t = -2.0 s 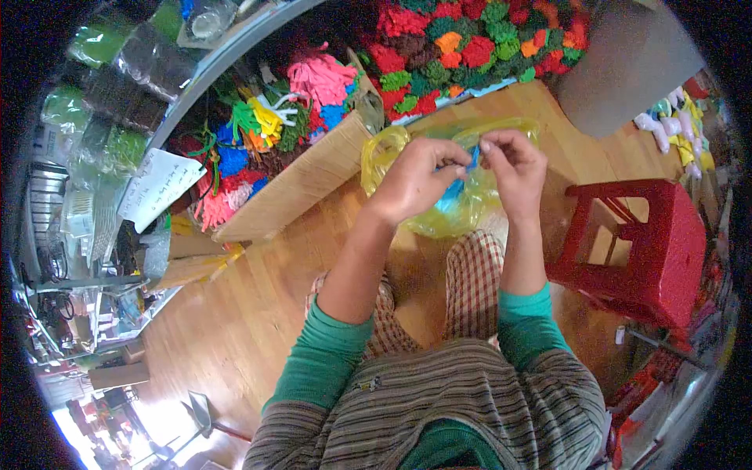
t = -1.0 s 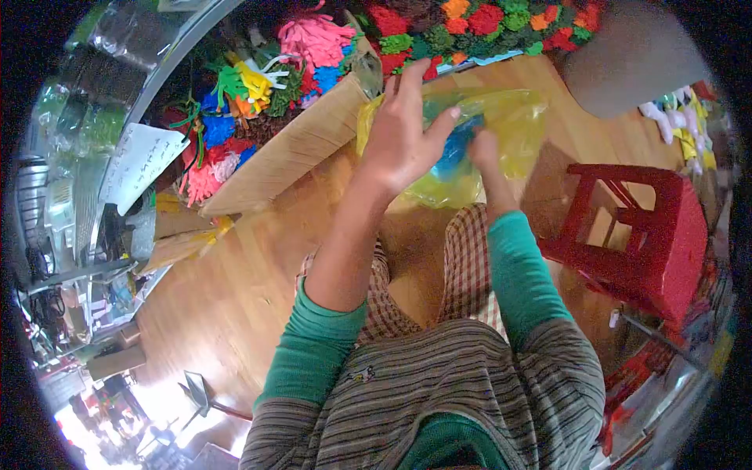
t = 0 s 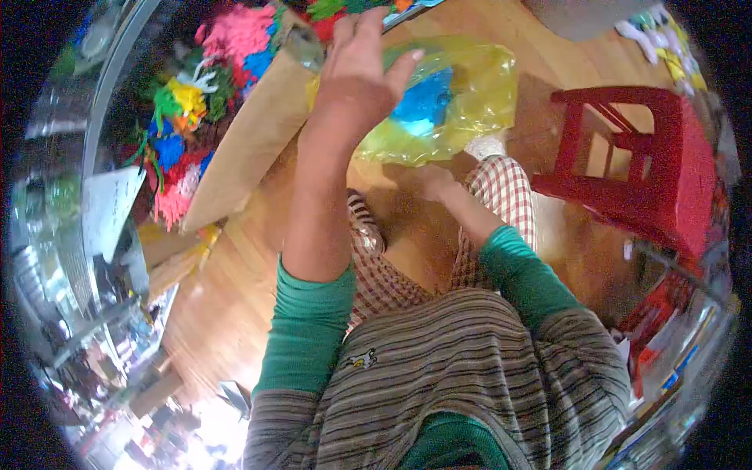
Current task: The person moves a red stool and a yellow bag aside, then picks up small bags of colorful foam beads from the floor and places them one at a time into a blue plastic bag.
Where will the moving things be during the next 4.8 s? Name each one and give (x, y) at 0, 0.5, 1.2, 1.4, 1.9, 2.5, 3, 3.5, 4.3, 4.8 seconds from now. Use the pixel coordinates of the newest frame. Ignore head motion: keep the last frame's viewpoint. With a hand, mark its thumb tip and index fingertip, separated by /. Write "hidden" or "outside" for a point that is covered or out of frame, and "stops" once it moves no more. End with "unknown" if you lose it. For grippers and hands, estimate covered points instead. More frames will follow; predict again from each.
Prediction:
yellow plastic bag: (432, 103) (432, 103) (432, 103) (432, 103) (426, 102) (523, 80) (586, 38) outside (702, 96) hidden
blue plastic bag: (423, 103) (423, 103) (423, 103) (423, 103) (423, 103) (520, 86) (581, 39) (557, 9) (698, 97) hidden
red plastic stool: (635, 162) (635, 162) (635, 162) (635, 162) (635, 162) (661, 171) (611, 290) (529, 349) (565, 350) (630, 316)
left hand: (416, 57)/(396, 13) (423, 60)/(419, 18) (405, 114)/(408, 66) (382, 116)/(370, 66) (352, 115)/(344, 104) (382, 64)/(385, 60) outside outside unknown
right hand: (415, 182)/(418, 181) (470, 156)/(477, 153) (480, 252)/(486, 245) (443, 278)/(449, 279) (553, 287)/(547, 287) (692, 238)/(667, 218) (614, 368)/(596, 345) (516, 423)/(497, 412) (552, 353)/(561, 392) (659, 303)/(651, 308)

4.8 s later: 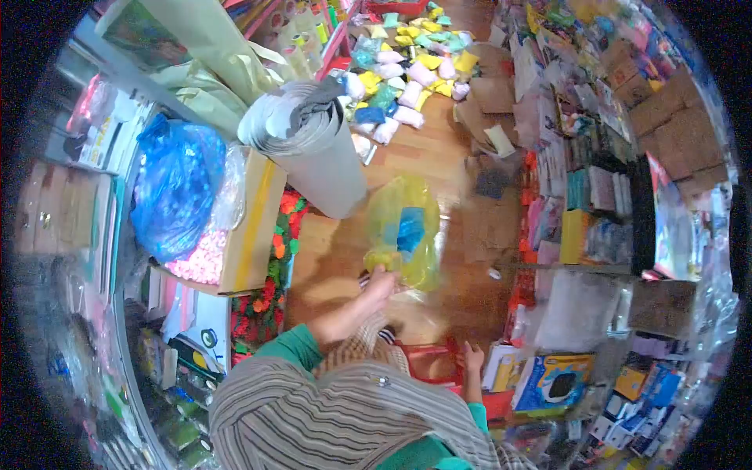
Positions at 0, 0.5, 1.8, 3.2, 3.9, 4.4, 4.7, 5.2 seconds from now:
yellow plastic bag: (403, 233) (408, 195) (453, 34) outside outside outside outside outside
blue plastic bag: (408, 229) (417, 199) (471, 32) (460, 1) (453, 12) (457, 10) (461, 15) (492, 16)
left hand: (399, 273)/(396, 260) (407, 207)/(405, 198) (445, 1)/outside outside outside outside outside outside
right hand: (466, 342)/(466, 346) (473, 288)/(476, 291) (467, 116)/(463, 116) outside outside/(469, 1) outside outside (509, 0)/outside

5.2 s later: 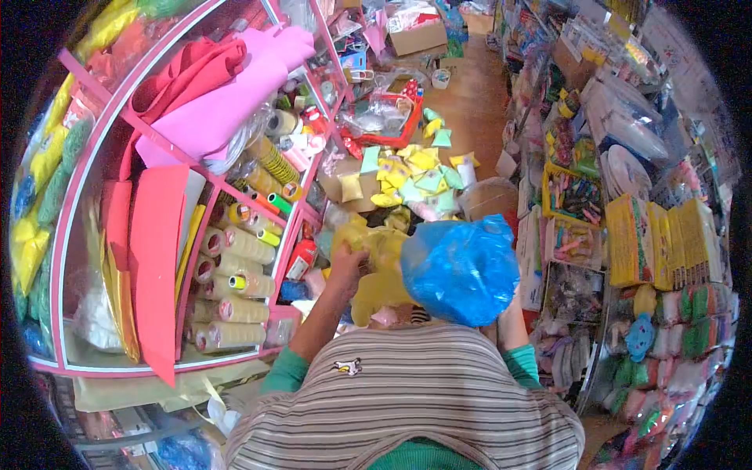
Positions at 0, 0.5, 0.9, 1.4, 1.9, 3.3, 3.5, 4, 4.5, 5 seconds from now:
yellow plastic bag: (376, 268) (450, 203) (497, 148) (483, 191) stops
blue plastic bag: (461, 270) (517, 286) (515, 283) (476, 250) (410, 208) (443, 290) (472, 290) (484, 328) (456, 296) (422, 292)
dark gray cloth: hidden hidden hidden hidden hidden (222, 445) (230, 426) (258, 411) (256, 403) (298, 379)
left hand: (367, 251)/(362, 235) (473, 149)/(454, 138) (517, 185)/(515, 183) (438, 245)/(446, 228) (293, 269)/(294, 258) (257, 431)/(242, 421) (257, 426)/(247, 418) (264, 390)/(258, 387) (282, 382)/(276, 374) (330, 371)/(330, 363)
right hand: (488, 260)/(476, 252) (537, 305)/(530, 295) (546, 298)/(540, 288) (506, 251)/(496, 233) (450, 237)/(451, 225) (435, 298)/(437, 297) (464, 313)/(469, 308) (476, 335)/(477, 334) (479, 318)/(478, 317) (328, 382)/(337, 360)

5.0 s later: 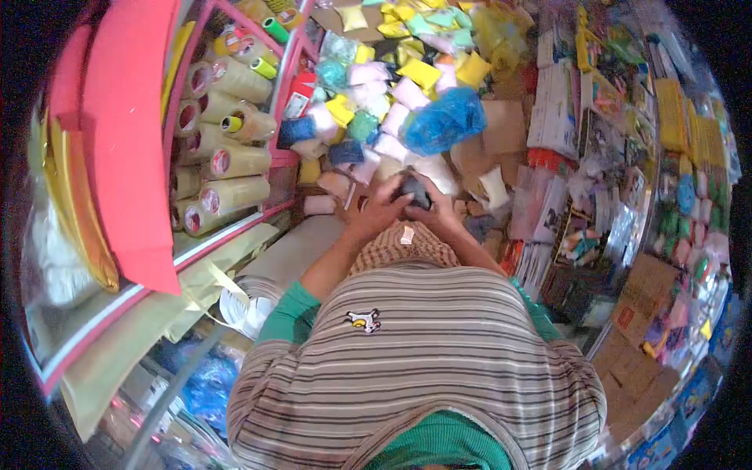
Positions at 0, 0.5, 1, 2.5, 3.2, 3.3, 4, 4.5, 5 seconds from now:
dark gray cloth: (412, 192) (454, 268) (449, 273) (503, 202) (415, 141) (413, 137) (422, 98) (458, 106) (383, 110)
dark blue bead packet: (345, 153) (345, 153) (345, 153) (345, 153) (345, 153) (345, 153) (345, 153) (354, 152) (379, 96)
left hand: (399, 196)/(396, 185) (360, 269)/(364, 260) (366, 265)/(364, 258) (393, 304)/(394, 305) (384, 168)/(380, 166) (386, 169)/(381, 163) (388, 155)/(388, 147) (345, 159)/(346, 143) (374, 105)/(379, 99)
right hand: (409, 208)/(415, 176) (455, 271)/(454, 258) (446, 280)/(446, 269) (494, 193)/(497, 188) (420, 131)/(416, 131) (416, 128)/(412, 126) (430, 92)/(428, 86) (470, 107)/(466, 93) (381, 121)/(377, 108)

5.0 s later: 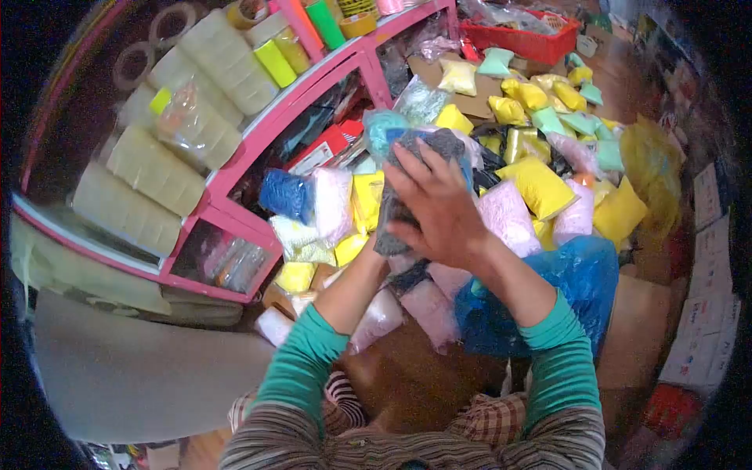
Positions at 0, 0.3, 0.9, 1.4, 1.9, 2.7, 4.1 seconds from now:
blue plastic bag: (541, 300) (541, 300) (541, 300) (541, 300) (527, 304) (573, 302) (503, 340)
dark gray cloth: (414, 188) (475, 170) (412, 195) (430, 216) (527, 306) (634, 323) (572, 332)
dark blue bead packet: (429, 164) (430, 214) (397, 195) (362, 215) (369, 214) (491, 332) (497, 337)
left hand: (405, 180)/(428, 175) (427, 209)/(445, 209) (410, 217)/(410, 193) (335, 199)/(379, 180) (332, 200)/(374, 183) (513, 308)/(515, 307) (485, 360)/(487, 341)
right hand: (399, 221)/(395, 172) (475, 164)/(467, 159) (411, 234)/(420, 201) (439, 235)/(433, 206) (526, 289)/(536, 299) (669, 315)/(666, 304) (582, 309)/(584, 311)

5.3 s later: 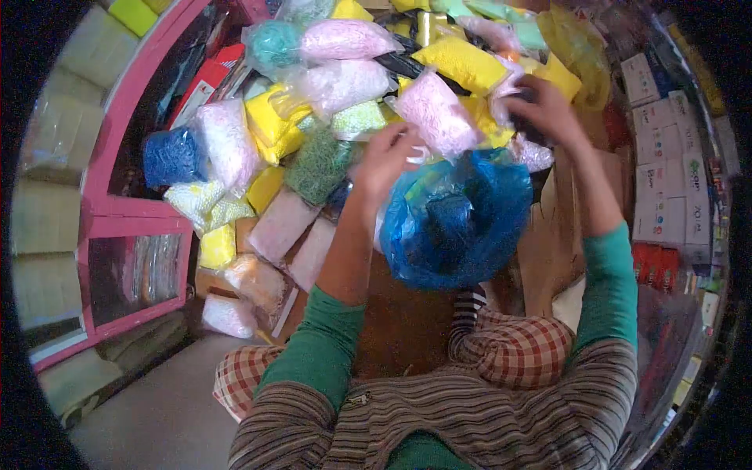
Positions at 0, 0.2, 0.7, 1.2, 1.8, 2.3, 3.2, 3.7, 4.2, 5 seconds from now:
dark gray cloth: (521, 103) (447, 118) (382, 115) (286, 207) (316, 114) (347, 89) (392, 86) (461, 63) (485, 159) (454, 155)
pink foam bead packet: (437, 114) (423, 121) (347, 111) (242, 153) (306, 72) (366, 126) (349, 96) (437, 172) (439, 221) (429, 219)
left hand: (421, 136)/(423, 136) (396, 116)/(392, 116) (304, 108)/(332, 91) (298, 108)/(325, 82) (278, 108)/(322, 84) (327, 123)/(357, 100) (315, 103)/(310, 76) (396, 135)/(407, 130) (434, 202)/(416, 179) (387, 160)/(367, 134)
right hand: (506, 102)/(515, 90) (434, 135)/(445, 118) (370, 102)/(361, 76) (313, 229)/(296, 216) (337, 173)/(307, 121) (371, 81)/(356, 59) (369, 112)/(384, 55) (466, 42)/(455, 39) (499, 154)/(499, 153) (464, 137)/(454, 127)

